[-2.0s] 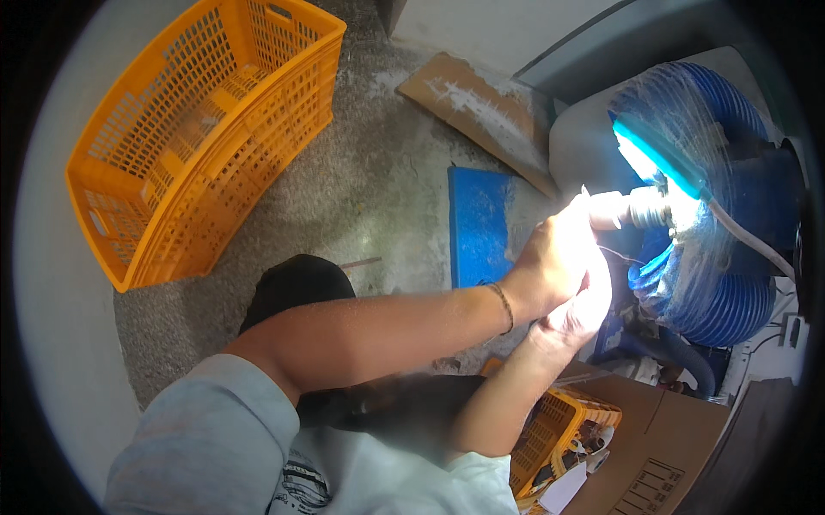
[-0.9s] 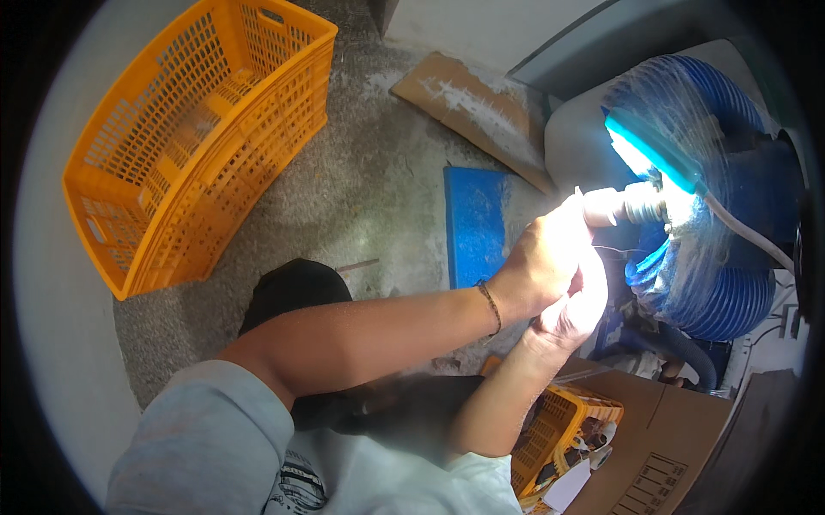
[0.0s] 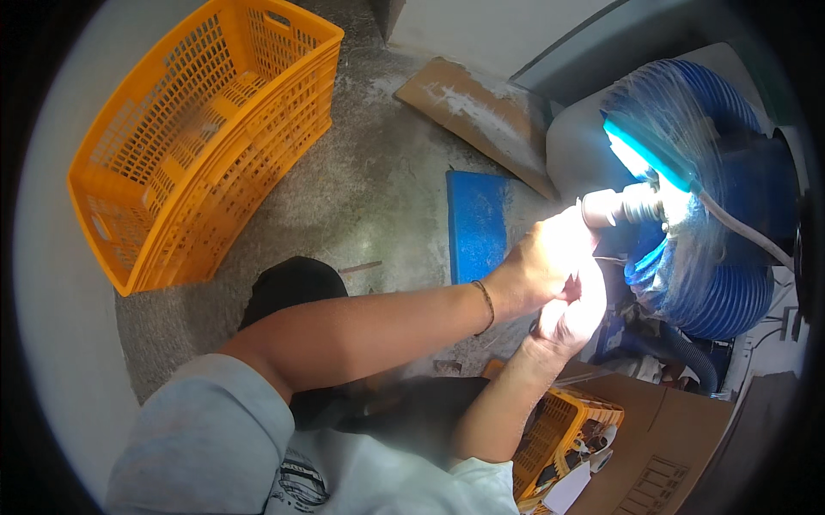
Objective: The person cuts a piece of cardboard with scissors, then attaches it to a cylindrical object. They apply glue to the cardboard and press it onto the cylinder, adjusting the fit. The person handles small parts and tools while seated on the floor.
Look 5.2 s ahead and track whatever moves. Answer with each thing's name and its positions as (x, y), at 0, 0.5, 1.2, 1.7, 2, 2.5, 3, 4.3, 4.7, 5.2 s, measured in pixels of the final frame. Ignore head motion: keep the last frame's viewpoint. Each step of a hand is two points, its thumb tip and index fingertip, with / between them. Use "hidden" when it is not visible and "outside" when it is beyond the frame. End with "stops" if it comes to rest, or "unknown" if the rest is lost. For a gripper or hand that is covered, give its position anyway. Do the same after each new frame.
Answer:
small folded sandpaper piece: (579, 206) (577, 195) (578, 201) (577, 199) (579, 199) (557, 240) (598, 217) hidden (585, 209) (580, 208)
left hand: (588, 240)/(596, 236) (583, 230)/(589, 235) (587, 231)/(592, 236) (586, 227)/(590, 232) (583, 235)/(589, 235) (552, 247)/(560, 242) (594, 262)/(583, 219) (601, 267)/(581, 195) (588, 250)/(566, 198) (601, 262)/(589, 202)
right hand: (590, 257)/(584, 246) (586, 254)/(578, 235) (590, 264)/(584, 244) (589, 260)/(584, 241) (590, 258)/(583, 246) (568, 266)/(559, 257) unknown

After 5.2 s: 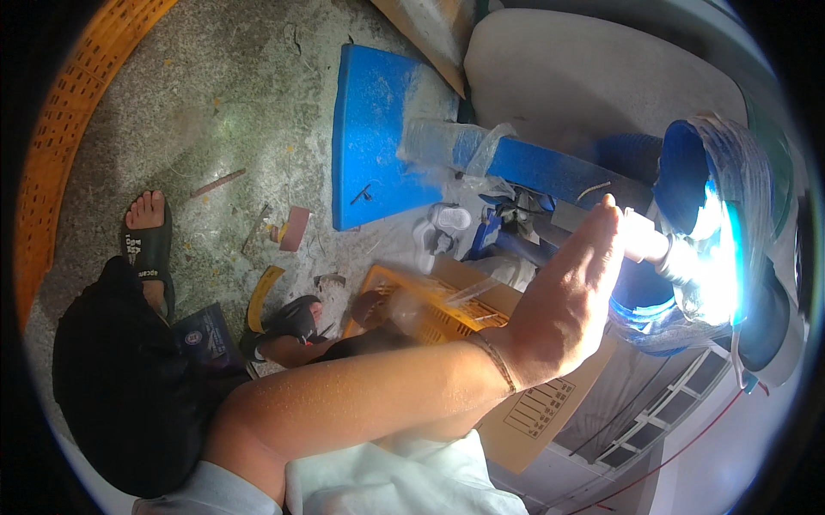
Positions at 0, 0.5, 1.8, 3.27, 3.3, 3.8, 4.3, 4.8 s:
small folded sandpaper piece: (601, 211) (594, 204) (562, 197) (567, 213) (544, 207) (323, 187) (339, 181) (352, 176)
left hand: (593, 272)/(616, 211) (579, 257)/(584, 186) (554, 224)/(556, 177) (544, 254)/(557, 245) (520, 243)/(534, 233) (313, 189)/(325, 169) (332, 181)/(353, 168) (293, 179)/(306, 159)

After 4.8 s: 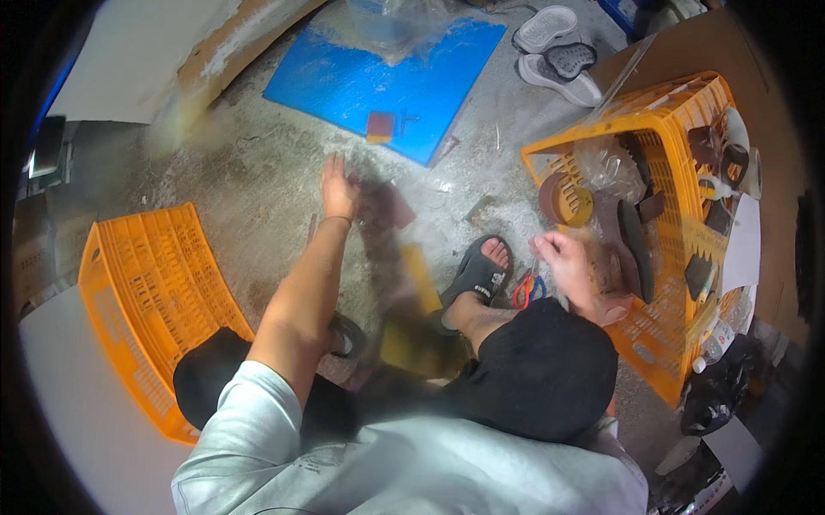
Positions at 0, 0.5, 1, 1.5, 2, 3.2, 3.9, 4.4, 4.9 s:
metal sanding drum cylinder: (47, 148) (47, 148) (47, 148) (47, 148) (47, 148) (47, 148) (63, 138) (54, 147) (70, 124)
chuck key: (407, 122) (407, 122) (407, 122) (386, 137) (356, 159) (35, 177) hidden (41, 165) hidden
left hand: (353, 179)/(344, 159) (365, 262)/(362, 251) (378, 225)/(378, 214) (403, 132)/(398, 124) (367, 171)/(365, 163) (43, 174)/(50, 150) (38, 166)/(51, 153) (42, 155)/(47, 136) unknown
right hand: (533, 244)/(532, 246) (520, 301)/(519, 307) (556, 291)/(553, 296) (530, 273)/(527, 273) (546, 222)/(540, 216) (146, 34)/(110, 79) (110, 54)/(88, 77) (97, 72)/(81, 96) (107, 71)/(97, 86)

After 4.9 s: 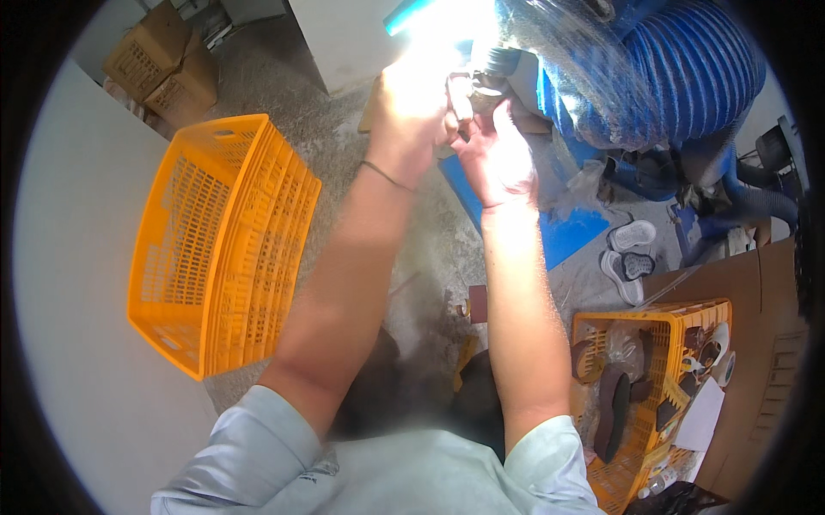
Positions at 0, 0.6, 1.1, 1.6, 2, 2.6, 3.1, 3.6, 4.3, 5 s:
metal sanding drum cylinder: (485, 98) (484, 101) (486, 196) (539, 329) (574, 383) (589, 408) (570, 398) (543, 368) (577, 357) (506, 382)
serrated sandpaper strip: (675, 393) (675, 393) (675, 393) (675, 393) (675, 393) (675, 393) (675, 393) (675, 393) (664, 382) (531, 394)
thin wire: hidden hidden hidden (614, 351) (619, 387) (621, 427) hidden hidden hidden (583, 359)
left hand: (441, 58)/(455, 74) (452, 81)/(468, 78) (472, 209)/(477, 141) (516, 352)/(543, 281) (542, 400)/(578, 337) (565, 426)/(593, 371) (537, 413)/(570, 367) (527, 390)/(545, 345) (561, 374)/(570, 324) (510, 337)/(538, 345)
right hand: (505, 100)/(477, 86) (513, 100)/(473, 83) (485, 175)/(486, 195) (648, 314)/(634, 315) (662, 423)/(662, 431) (627, 436)/(634, 431) (564, 406)/(582, 379) (635, 398)/(628, 400) (654, 388)/(669, 383) (548, 387)/(554, 378)

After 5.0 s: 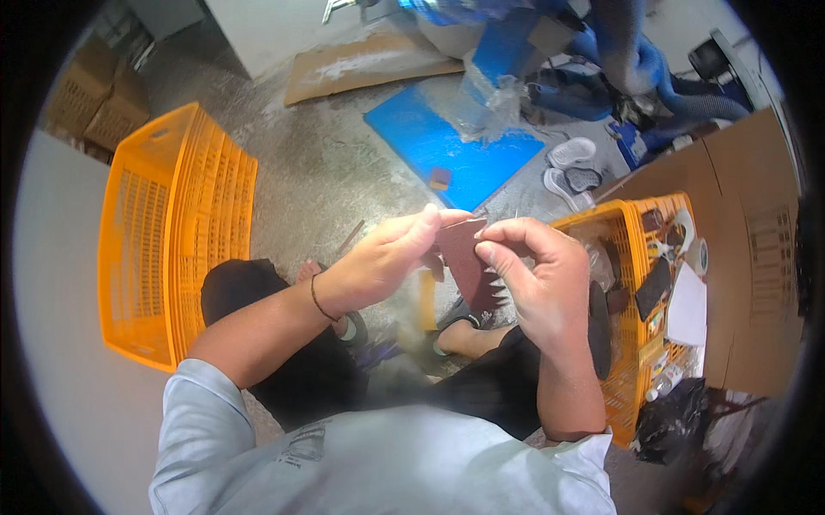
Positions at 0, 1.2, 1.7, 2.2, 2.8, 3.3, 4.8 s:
metal sanding drum cylinder: (436, 247) (422, 214) (420, 202) (427, 195) (436, 179) (453, 181) (448, 180)
serrated sandpaper strip: (472, 264) (425, 177) (423, 204) (429, 197) (433, 191) (452, 198) (449, 197)
left hand: (429, 204)/(469, 222) (409, 242)/(415, 196) (412, 220)/(411, 178) (395, 201)/(403, 182) (392, 178)/(412, 171) (424, 214)/(407, 154) (438, 227)/(412, 162)
right hand: (488, 253)/(492, 242) (460, 196)/(442, 190) (420, 242)/(431, 176) (411, 226)/(442, 159) (413, 217)/(404, 204) (433, 210)/(445, 204) (431, 215)/(449, 189)

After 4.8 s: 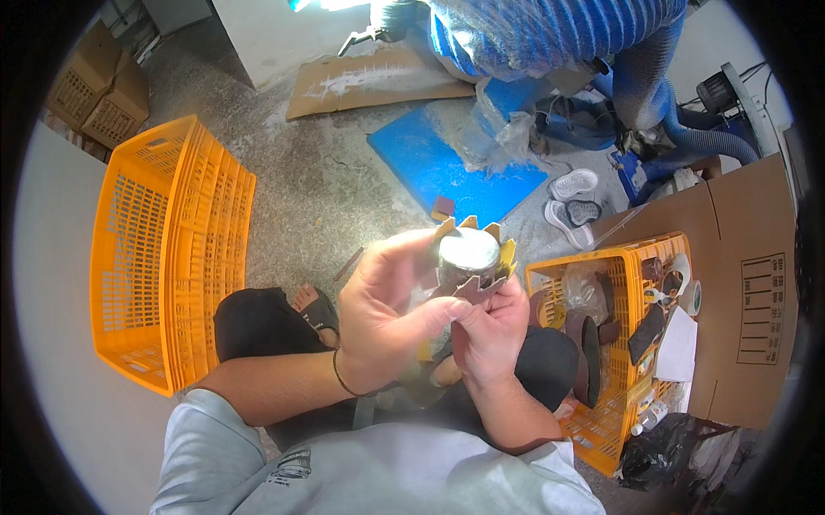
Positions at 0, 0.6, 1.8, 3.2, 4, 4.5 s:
metal sanding drum cylinder: (468, 257) (468, 257) (461, 255) (463, 263) (473, 287) (459, 286)
serrated sandpaper strip: (469, 281) (473, 282) (463, 275) (454, 272) (473, 286) (460, 285)
left hand: (455, 308)/(433, 236) (451, 309)/(438, 242) (433, 289)/(424, 248) (429, 258)/(446, 249) (450, 309)/(451, 284) (434, 304)/(444, 290)
right hand: (449, 293)/(467, 264) (444, 296)/(459, 270) (443, 286)/(458, 275) (455, 282)/(482, 230) (449, 327)/(500, 248) (446, 315)/(457, 284)

